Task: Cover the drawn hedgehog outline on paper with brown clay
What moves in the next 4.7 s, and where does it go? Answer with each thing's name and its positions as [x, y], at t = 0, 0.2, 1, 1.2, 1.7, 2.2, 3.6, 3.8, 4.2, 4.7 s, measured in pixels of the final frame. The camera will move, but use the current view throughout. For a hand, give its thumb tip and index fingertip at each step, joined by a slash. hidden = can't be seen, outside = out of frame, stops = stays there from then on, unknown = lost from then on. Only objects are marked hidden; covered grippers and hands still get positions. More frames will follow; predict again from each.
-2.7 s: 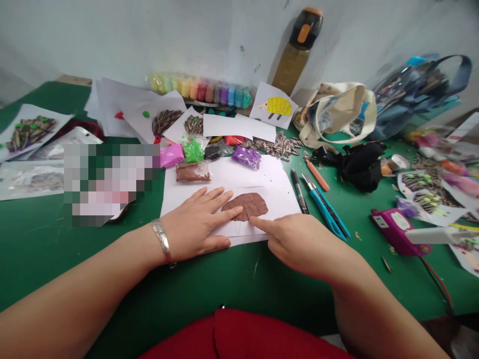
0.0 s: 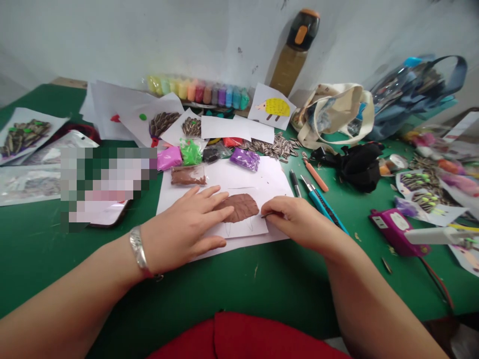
sunflower seed: [264, 215] [264, 214] [259, 214] [256, 213] [256, 214] [259, 211] [259, 208] stops
left hand: [222, 239]/[234, 215] [231, 241]/[244, 215] stops
right hand: [273, 215]/[261, 219] [270, 212]/[263, 218] [266, 211]/[260, 217] [262, 210]/[256, 215] [264, 211]/[259, 216] [268, 207]/[258, 211] [265, 205]/[256, 209] [263, 205]/[254, 209] [263, 206]/[254, 211] [264, 203]/[254, 206]

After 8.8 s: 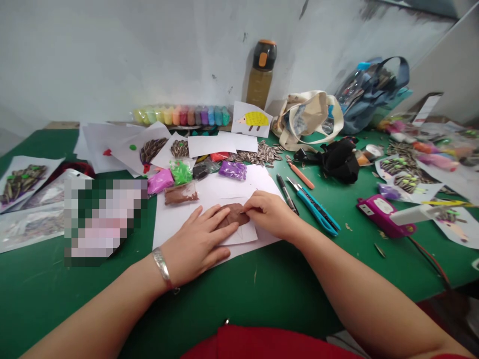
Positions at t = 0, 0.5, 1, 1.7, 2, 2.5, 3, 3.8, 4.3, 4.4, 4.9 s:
sunflower seed: [242, 212] [243, 213] [244, 215] [244, 217] [246, 207] [243, 206] [243, 207] [246, 202] stops
right hand: [249, 209]/[241, 213] [249, 210]/[241, 215] [252, 212]/[244, 218] [252, 213]/[245, 218] [254, 206]/[247, 207] [251, 205]/[243, 206] [249, 206]/[240, 208] [254, 200]/[247, 200] stops

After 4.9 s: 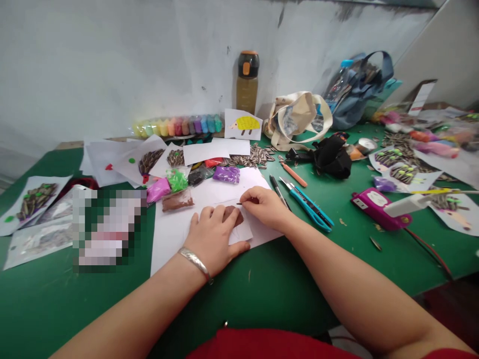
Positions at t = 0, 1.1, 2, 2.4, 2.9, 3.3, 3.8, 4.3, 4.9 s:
left hand: [248, 243]/[239, 215] [246, 247]/[243, 216] [244, 247]/[240, 218] [244, 247]/[237, 217] [246, 245]/[236, 212] [244, 244]/[234, 215] [243, 245]/[237, 215] [241, 245]/[238, 217] [234, 247]/[232, 223]

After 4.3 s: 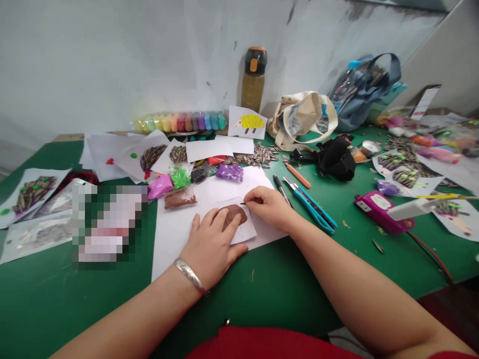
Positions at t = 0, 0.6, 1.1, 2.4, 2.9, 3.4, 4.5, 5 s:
left hand: [244, 244]/[241, 216] [236, 246]/[235, 222] [238, 249]/[242, 218] [237, 242]/[233, 222] [237, 242]/[236, 214] [234, 237]/[229, 222] [238, 230]/[232, 211] [241, 230]/[234, 208]

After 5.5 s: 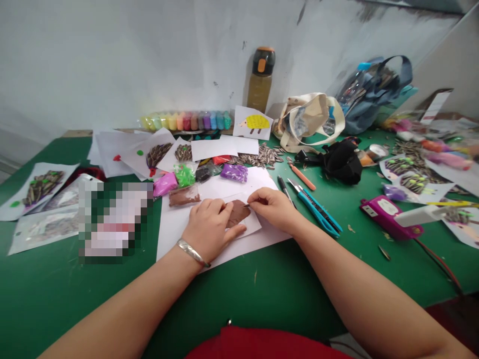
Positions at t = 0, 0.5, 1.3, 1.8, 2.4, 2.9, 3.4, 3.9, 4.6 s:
small paper with brown clay hedgehog: [232, 216] [232, 215] [230, 218] [220, 224] [220, 223] [223, 223] stops
sunflower seed: [248, 204] [247, 203] [247, 204] [222, 210] [215, 201] stops
left hand: [242, 226]/[233, 206] [237, 222]/[228, 205] [226, 222]/[226, 213] [223, 216]/[224, 229] [215, 204]/[213, 216] [216, 203]/[212, 217] [218, 203]/[213, 217] [218, 203]/[215, 214] [218, 202]/[215, 212]
right hand: [253, 204]/[248, 204] [253, 204]/[247, 204] [252, 203]/[248, 202] [228, 210]/[223, 207] [226, 240]/[222, 219] [232, 225]/[230, 211] [231, 222]/[231, 205] [232, 219]/[233, 206] [252, 211]/[243, 198]

